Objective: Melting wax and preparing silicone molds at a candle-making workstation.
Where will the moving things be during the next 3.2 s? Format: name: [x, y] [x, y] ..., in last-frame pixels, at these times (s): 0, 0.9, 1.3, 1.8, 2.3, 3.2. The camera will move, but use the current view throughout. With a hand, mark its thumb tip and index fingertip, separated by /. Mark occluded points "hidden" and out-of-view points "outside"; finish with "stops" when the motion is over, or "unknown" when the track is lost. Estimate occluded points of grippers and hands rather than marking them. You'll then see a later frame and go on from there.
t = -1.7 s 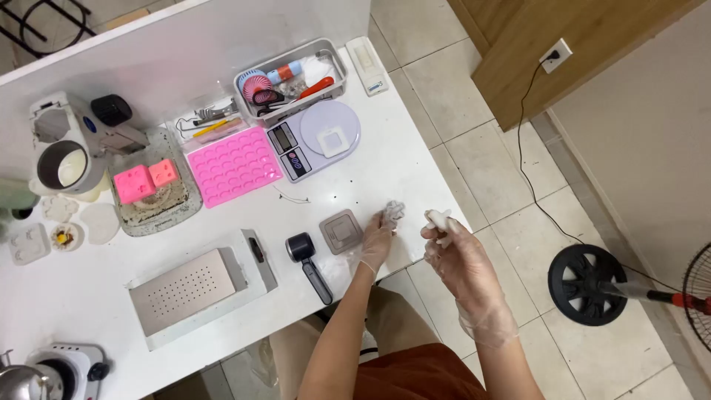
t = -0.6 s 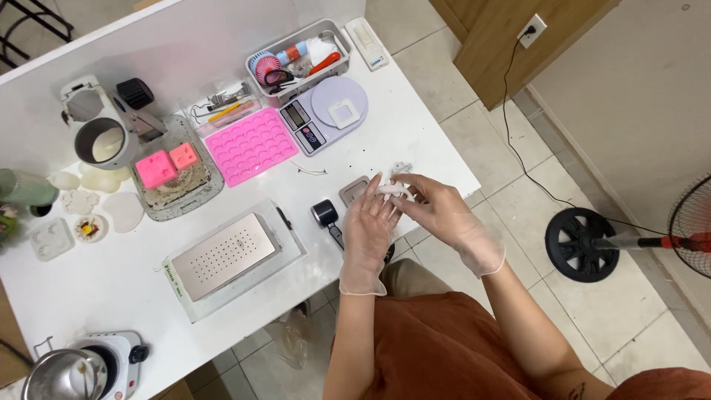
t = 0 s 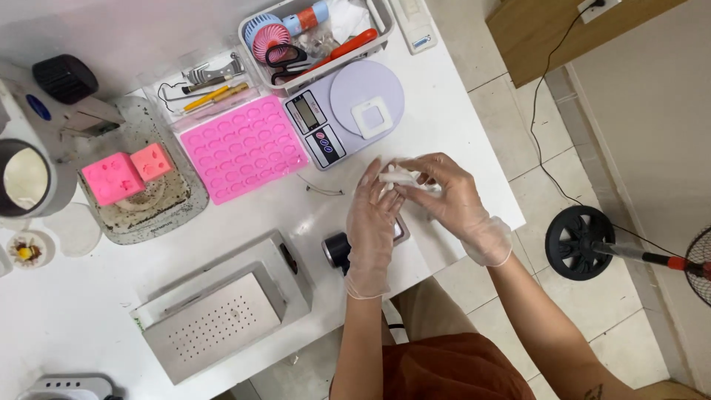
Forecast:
small white wax figure: [400, 178] [372, 81] stops
left hand: [362, 181]/[378, 163] [348, 127]/[342, 110] [351, 128]/[342, 108] [353, 133]/[344, 112] [352, 120]/[339, 95] [351, 122]/[351, 82]
right hand: [402, 194]/[402, 164] [384, 91]/[379, 78] [383, 92]/[382, 82] [378, 93]/[380, 82] [399, 87]/[395, 82] [393, 91]/[387, 86]

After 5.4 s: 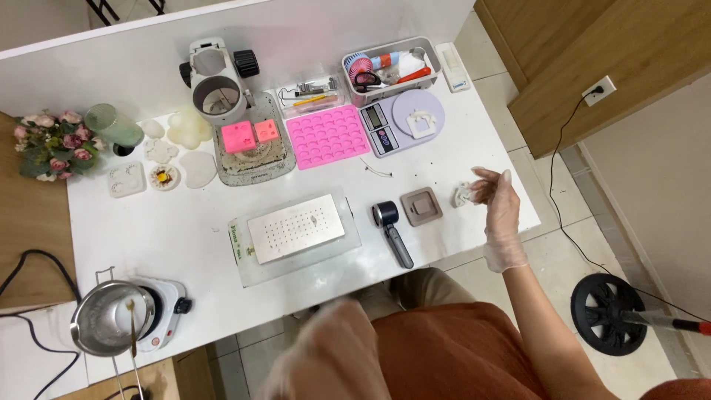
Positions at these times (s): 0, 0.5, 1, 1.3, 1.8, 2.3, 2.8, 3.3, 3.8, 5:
larger square pink silicone mold: [238, 137] [238, 137] [238, 137] [238, 137] [238, 137] [238, 137] [238, 137] [238, 137] [238, 137] [256, 147]
right hand: [508, 170]/[473, 173] [485, 177]/[451, 179] [484, 178]/[449, 182] [491, 184]/[457, 189] [497, 182]/[467, 188] [485, 190]/[461, 199] [475, 189]/[456, 195] [467, 188]/[451, 191] [451, 175]/[438, 180] [254, 140]/[258, 137]

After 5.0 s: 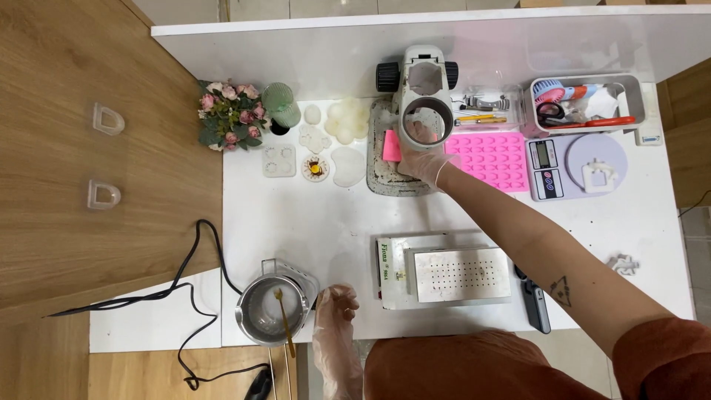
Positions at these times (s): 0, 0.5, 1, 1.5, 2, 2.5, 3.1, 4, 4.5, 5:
larger square pink silicone mold: [394, 146] [411, 178] [451, 268] [436, 267] [444, 266] stops
small square coral silicone mold: [427, 144] [427, 144] [427, 144] [427, 144] [427, 144] [433, 145] [513, 259] [478, 261] [485, 262] [483, 253]
left hand: [323, 291]/[342, 292] [347, 273]/[364, 271] [416, 291]/[399, 277] [434, 294]/[410, 275] [420, 297]/[398, 282] [419, 294]/[398, 278] [457, 298]/[435, 277] [472, 349]/[442, 336] [474, 368]/[446, 359] [461, 390]/[435, 378]
right hand: [396, 139]/[398, 134] [418, 192]/[419, 170] [461, 290]/[443, 242] [449, 291]/[431, 244] [452, 183]/[451, 144] [434, 157]/[431, 127] [504, 275]/[526, 225] [489, 278]/[491, 243] [493, 283]/[494, 248] [516, 285]/[537, 260]

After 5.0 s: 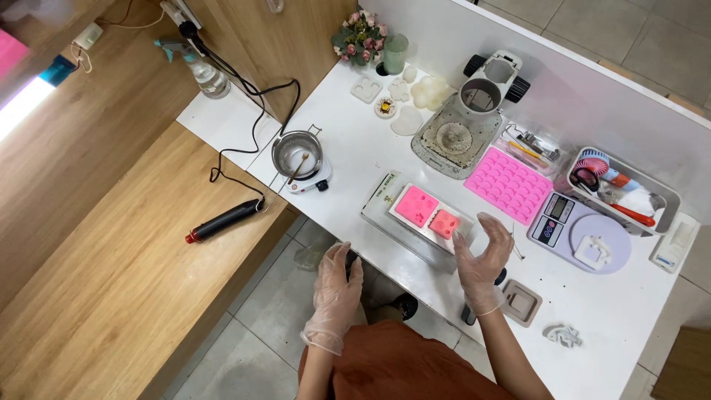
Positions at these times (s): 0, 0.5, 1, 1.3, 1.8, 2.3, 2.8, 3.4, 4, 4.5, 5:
thin gold spoon: [298, 168] [298, 168] [298, 168] [298, 168] [298, 168] [298, 168] [298, 168] [298, 168] [298, 168] [284, 137] [296, 143]
steel melting pot with wire handle: [297, 154] [297, 154] [297, 154] [297, 154] [297, 154] [297, 154] [297, 154] [297, 154] [296, 136] [296, 136] [301, 141]
left hand: [359, 264]/[349, 246] [283, 267]/[277, 249] [197, 269]/[201, 258] [205, 232]/[205, 220] [239, 206]/[236, 193] [234, 207]/[229, 191] [234, 202]/[225, 184] [257, 183]/[243, 168] [268, 176]/[272, 174] [278, 166]/[287, 173] [288, 175]/[294, 185]
right hand: [453, 236]/[480, 220] [354, 194]/[349, 198] [337, 176]/[331, 180] [344, 175]/[334, 181] [342, 176]/[330, 181] [338, 174]/[327, 179] [341, 186]/[331, 192] [340, 202]/[327, 206] [305, 175]/[306, 188] [279, 148]/[281, 169] [292, 159]/[290, 175]

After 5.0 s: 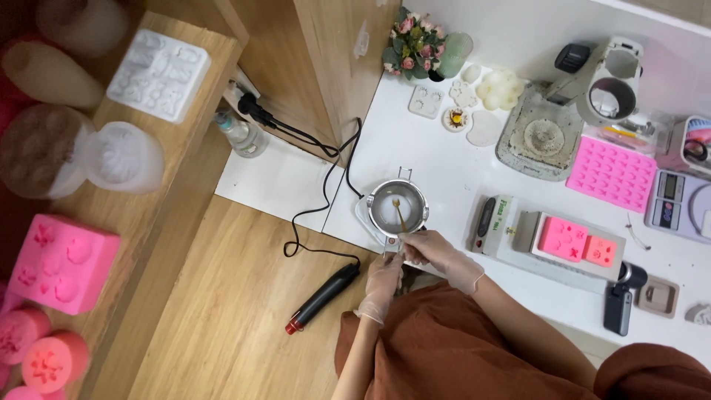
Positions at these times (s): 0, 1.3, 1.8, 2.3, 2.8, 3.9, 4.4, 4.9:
thin gold spoon: [400, 216] [405, 202] [412, 194] [414, 199] [429, 216] [421, 208] [420, 212] [425, 216]
left hand: [401, 253]/[404, 259] [402, 258]/[400, 262] [400, 260]/[391, 261] [396, 256]/[371, 243] [390, 259]/[363, 246] [384, 258]/[369, 234] stops
right hand: [401, 235]/[406, 254] [405, 192]/[405, 191] [415, 185]/[410, 190] [425, 200]/[416, 200] [452, 220]/[439, 214] [443, 208]/[428, 207] [442, 214]/[428, 213] [447, 215]/[431, 212]

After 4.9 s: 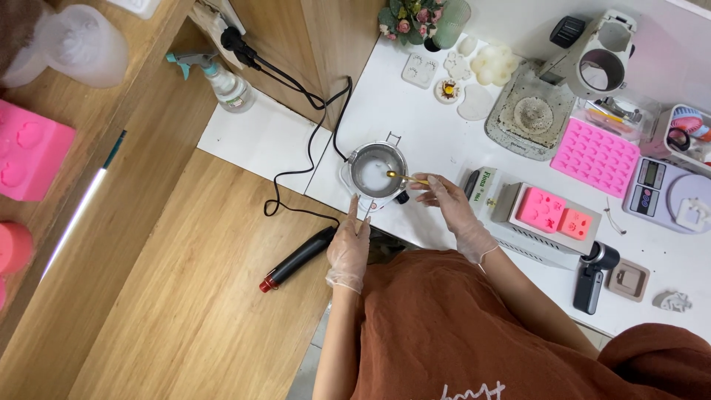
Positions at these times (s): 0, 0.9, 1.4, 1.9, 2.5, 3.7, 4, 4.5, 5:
thin gold spoon: [408, 178] [408, 183] [400, 183] [395, 179] [384, 170] stops
left hand: [368, 219]/[352, 195] [331, 232]/[305, 224] [328, 267]/[311, 262] [347, 286]/[347, 259] [339, 281]/[344, 251] [334, 235]/[323, 213] [332, 241]/[324, 216] stops
right hand: [431, 177]/[415, 177] [432, 178]/[414, 182] [425, 178]/[408, 181] [426, 178]/[407, 181] [433, 175]/[418, 172] [418, 190]/[416, 163] [415, 184]/[419, 161] stops

